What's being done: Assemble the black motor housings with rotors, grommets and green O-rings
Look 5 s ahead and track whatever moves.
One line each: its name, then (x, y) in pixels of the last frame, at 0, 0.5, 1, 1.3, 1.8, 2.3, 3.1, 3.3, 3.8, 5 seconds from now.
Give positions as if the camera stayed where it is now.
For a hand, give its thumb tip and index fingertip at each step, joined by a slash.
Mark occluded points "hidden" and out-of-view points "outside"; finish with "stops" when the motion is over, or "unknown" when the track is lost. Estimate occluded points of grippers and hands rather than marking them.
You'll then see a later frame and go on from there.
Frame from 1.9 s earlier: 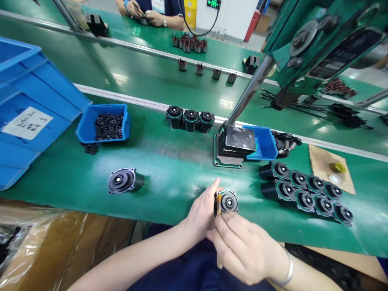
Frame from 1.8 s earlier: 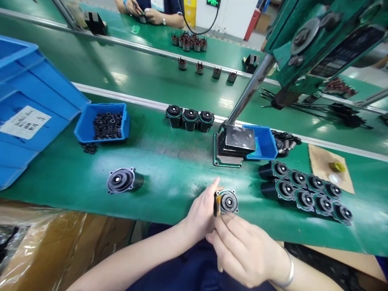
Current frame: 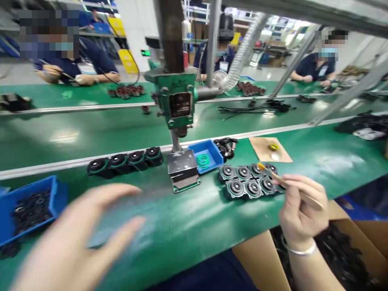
wooden brush with orange bristles: (287, 185) (268, 185) (242, 180) (201, 196) (185, 204) (191, 210) (193, 229) (172, 245) (186, 257) (294, 202)
black motor housing: (234, 188) (238, 188) (199, 214) (183, 228) (183, 229) (185, 230) (185, 232) (184, 233) (187, 231) (156, 168)
left hand: (139, 215)/(136, 185) (241, 196)/(236, 176) (205, 222)/(201, 202) (191, 241)/(172, 208) (193, 243)/(170, 206) (194, 240)/(171, 207) (197, 239)/(169, 213) (189, 240)/(167, 215) (199, 241)/(171, 211) (194, 189)/(188, 171)
right hand: (289, 189)/(289, 184) (275, 189)/(271, 183) (251, 180)/(249, 177) (206, 195)/(204, 193) (189, 204)/(185, 204) (193, 214)/(188, 212) (190, 235)/(191, 231) (174, 266)/(170, 261) outside (288, 203)/(289, 199)

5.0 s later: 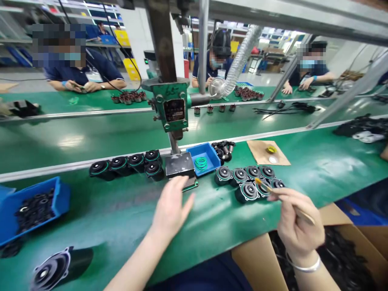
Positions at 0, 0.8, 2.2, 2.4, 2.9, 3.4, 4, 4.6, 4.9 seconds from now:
wooden brush with orange bristles: (284, 201) (283, 146) (288, 142) (255, 166) (185, 203) (180, 202) (190, 209) (188, 223) (181, 218)
black motor housing: (223, 175) (191, 215) (181, 220) (183, 222) (184, 223) (183, 222) (183, 224) stops
left hand: (190, 190)/(184, 172) (197, 218)/(196, 198) (186, 225)/(177, 206) (188, 231)/(176, 206) (189, 236)/(172, 204) (189, 237)/(171, 204) (191, 235)/(172, 205) stops
right hand: (279, 203)/(279, 199) (289, 137)/(287, 139) (303, 135)/(299, 142) (264, 162)/(265, 163) (191, 204)/(186, 205) (185, 204)/(181, 204) (192, 213)/(187, 211) (181, 230)/(186, 229) (178, 221)/(178, 219)

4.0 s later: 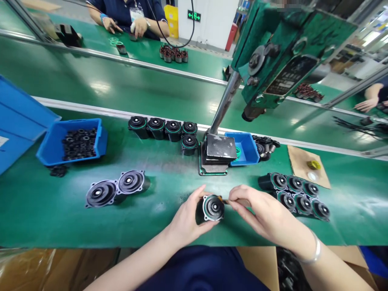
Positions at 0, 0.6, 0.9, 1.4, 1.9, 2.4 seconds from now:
wooden brush with orange bristles: (233, 201) (232, 216) (231, 210) (215, 218) (210, 237) (240, 211)
black motor housing: (212, 209) (211, 213) (210, 212) (203, 213) (208, 213) (211, 214)
left hand: (216, 221)/(205, 186) (217, 222)/(206, 190) (217, 223)/(205, 189) (216, 223)/(204, 189) (219, 226)/(205, 189) (215, 222)/(214, 190)
right hand: (236, 207)/(231, 203) (223, 220)/(227, 221) (225, 212)/(229, 211) (211, 224)/(208, 221) (219, 283)/(207, 270) (258, 247)/(241, 238)

